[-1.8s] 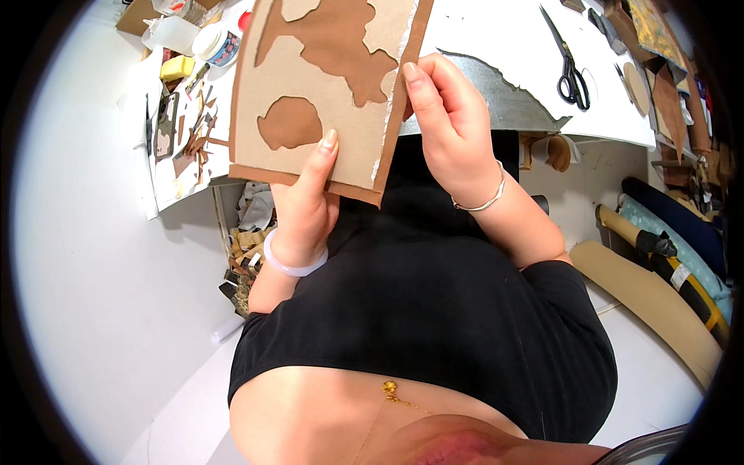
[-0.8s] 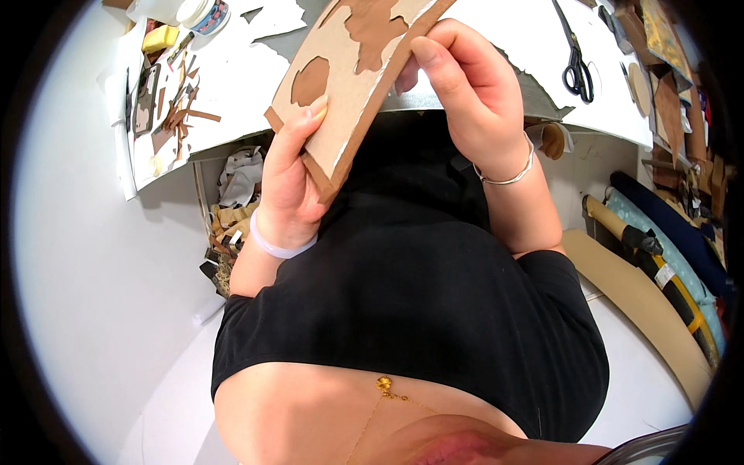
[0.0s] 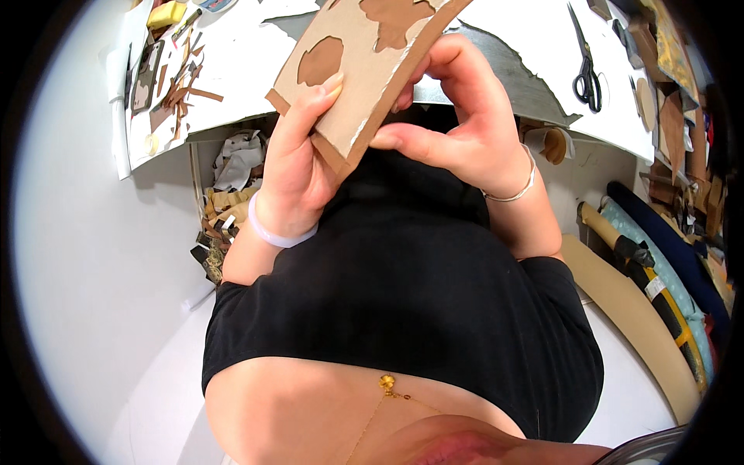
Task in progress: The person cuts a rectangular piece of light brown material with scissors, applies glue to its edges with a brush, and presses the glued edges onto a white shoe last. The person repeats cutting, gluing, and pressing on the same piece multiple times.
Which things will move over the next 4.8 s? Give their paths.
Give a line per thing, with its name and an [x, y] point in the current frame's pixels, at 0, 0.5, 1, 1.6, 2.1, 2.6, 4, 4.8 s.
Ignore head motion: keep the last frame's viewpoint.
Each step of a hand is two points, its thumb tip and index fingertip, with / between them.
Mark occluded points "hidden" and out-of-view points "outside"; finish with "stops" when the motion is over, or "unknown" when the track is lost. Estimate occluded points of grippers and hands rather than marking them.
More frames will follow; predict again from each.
brown leather panel with beige cut-out card: [370, 41] [333, 40] [317, 18] [368, 24] [368, 26] [393, 14] [216, 16] [113, 107]
large black scissors: [585, 62] [585, 62] [585, 62] [585, 62] [585, 62] [585, 62] [586, 57] [558, 84]
left hand: [314, 85]/[380, 59] [322, 88]/[319, 57] [335, 96]/[311, 59] [352, 116]/[333, 73] [347, 127]/[326, 88] [135, 73]/outside [300, 44]/[293, 10] [202, 88]/[174, 51]
right hand: [383, 143]/[396, 74] [410, 85]/[404, 74] [421, 55]/[414, 68] [544, 12]/outside [529, 17]/[509, 4] [552, 2]/outside [580, 89]/[592, 81] [553, 129]/[537, 127]

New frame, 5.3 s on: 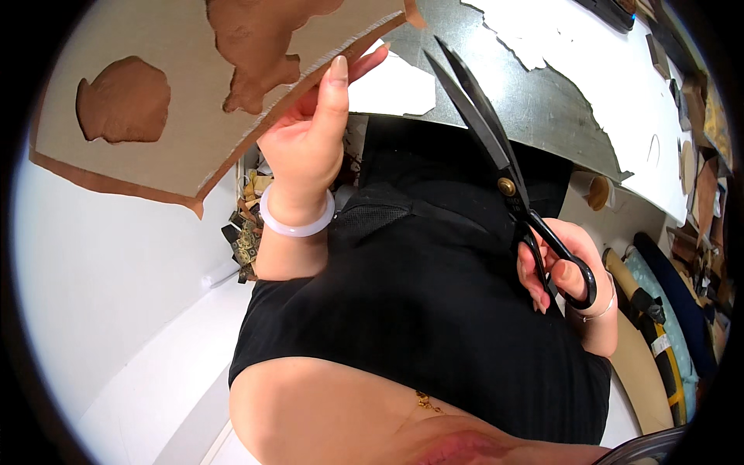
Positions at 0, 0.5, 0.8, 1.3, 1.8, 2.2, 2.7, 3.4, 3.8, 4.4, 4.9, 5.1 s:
brown leather panel with beige cut-out card: [203, 58] [223, 63] [220, 60] [223, 77] [212, 69] [214, 60] [217, 63] [218, 56] [278, 12] [458, 38] [508, 86] [505, 91]
large black scissors: [508, 186] [505, 175] [503, 175] [502, 177] [502, 178] [504, 178] [504, 178] [505, 176] [513, 174] [644, 135] [652, 139] [652, 139]
left hand: [338, 71]/[304, 17] [354, 73]/[310, 18] [356, 72]/[322, 17] [370, 87]/[357, 37] [347, 100]/[321, 64] [367, 77]/[332, 18] [364, 78]/[317, 13] [363, 76]/[343, 23] [331, 49]/[337, 13] [458, 120]/[477, 90] [468, 164]/[488, 141] [447, 155]/[468, 120]
right hand: [558, 272]/[532, 268] [540, 261]/[532, 267] [533, 262]/[532, 265] [525, 265]/[533, 268] [522, 267]/[534, 270] [533, 269]/[531, 268] unknown

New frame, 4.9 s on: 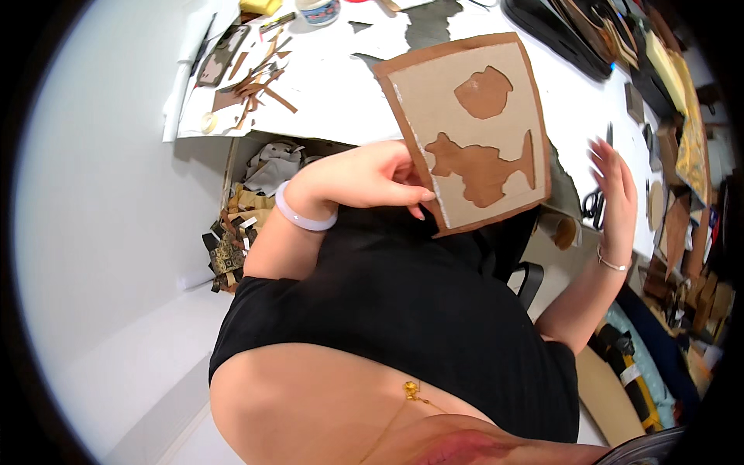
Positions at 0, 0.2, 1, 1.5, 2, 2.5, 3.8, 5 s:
brown leather panel with beige cut-out card: [471, 134] [467, 137] [439, 147] [487, 153] [496, 159] [499, 162] [510, 171] [443, 110]
small black thread snips: [648, 198] [648, 198] [647, 191] [613, 196] [548, 192] [544, 175] [554, 184] [593, 159]
left hand: [428, 199]/[449, 180] [411, 190]/[434, 161] [383, 98]/[388, 89] [462, 150]/[474, 124] [450, 176]/[469, 147] [451, 175]/[467, 149] [461, 184]/[479, 160] [368, 79]/[386, 75]
right hand: [614, 157]/[601, 143] [542, 144]/[529, 132] [640, 196]/[643, 191] [617, 209]/[608, 179] [525, 201]/[548, 166] [534, 188]/[553, 163] [540, 199]/[562, 174] [498, 95]/[486, 91]

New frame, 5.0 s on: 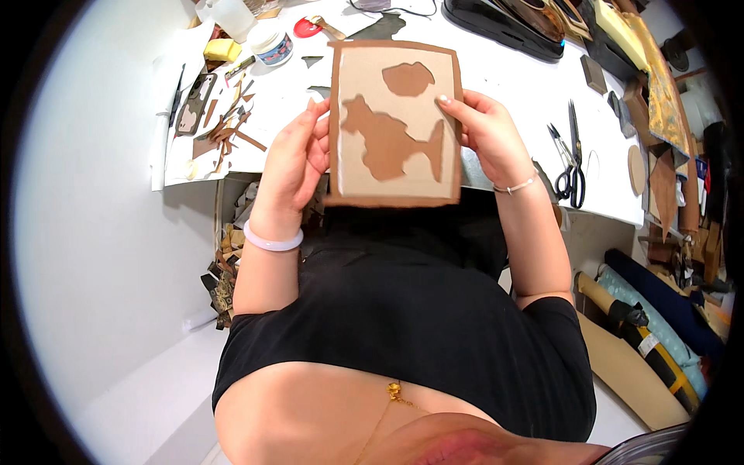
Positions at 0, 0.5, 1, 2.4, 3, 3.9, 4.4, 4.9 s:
brown leather panel with beige cut-out card: [393, 124] [327, 127] [328, 124] [333, 123] [349, 103] [358, 109] [342, 127] [362, 127]
wooden-handled glue brush: [329, 29] [329, 28] hidden [360, 82] [426, 95] [392, 41] [328, 71] [327, 89]
left hand: [318, 111]/[336, 103] [284, 126]/[292, 124] [270, 84]/[234, 67] [316, 187]/[302, 151] [311, 139]/[303, 98] [325, 141]/[326, 107] [331, 183]/[323, 154] [345, 186]/[341, 157]
right hand: [439, 99]/[431, 98] [340, 36]/[346, 19] outside [385, 50]/[374, 63] [458, 74]/[444, 81] [432, 15]/[408, 24] [350, 48]/[345, 53] [342, 63]/[341, 70]

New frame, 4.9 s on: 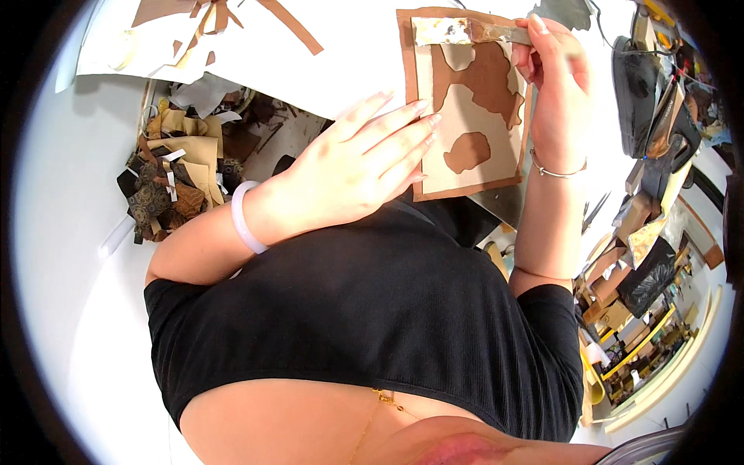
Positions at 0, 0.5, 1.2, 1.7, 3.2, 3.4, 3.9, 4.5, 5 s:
brown leather panel with beige cut-out card: [468, 102] [468, 102] [469, 82] [468, 80] [469, 57] [466, 59] stops
wooden-handled glue brush: [486, 33] [484, 31] [491, 38] [491, 23] [511, 30] [489, 30] [494, 20] [484, 44] [488, 23]
left hand: [406, 173]/[428, 138] [406, 166]/[426, 136] [400, 165]/[416, 132] [400, 163]/[415, 130] [402, 160]/[416, 113] [395, 166]/[409, 126] stops
right hand: [539, 29]/[520, 25] [541, 27]/[524, 22] [540, 37]/[526, 32] [533, 15]/[528, 15] [574, 36]/[562, 27] [543, 34]/[534, 27] [538, 17]/[533, 14] [537, 43]/[528, 32] [540, 23]/[532, 16]

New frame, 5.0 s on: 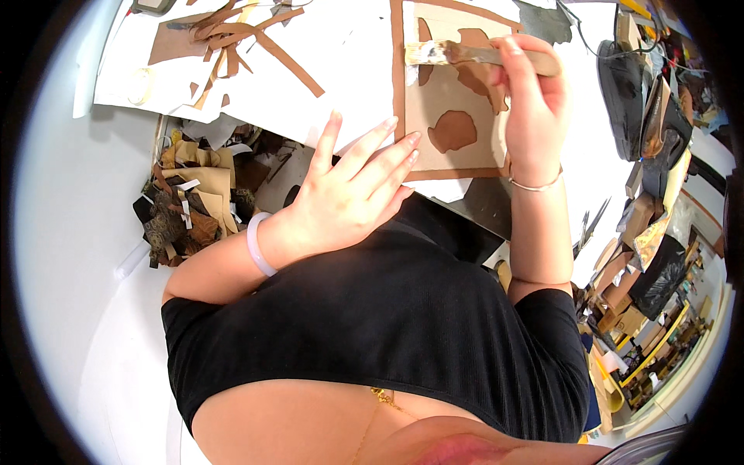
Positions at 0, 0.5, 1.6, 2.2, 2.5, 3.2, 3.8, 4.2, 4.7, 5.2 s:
wooden-handled glue brush: [470, 53] [467, 26] [466, 78] [475, 65] [472, 86] [551, 49] hidden [527, 85] [466, 105] [467, 101]
left hand: [394, 190]/[406, 160] [393, 188]/[404, 161] [388, 197]/[404, 161] [388, 195]/[404, 160] [386, 195]/[401, 162] [390, 195]/[399, 159] [389, 196]/[394, 158] [395, 214]/[407, 174] [405, 214]/[415, 171] [408, 214]/[415, 169]
right hand: [516, 47]/[509, 41] [508, 19]/[499, 12] [506, 71]/[499, 65] [510, 60]/[501, 54] [507, 79]/[499, 72] [595, 55]/[588, 44] unknown

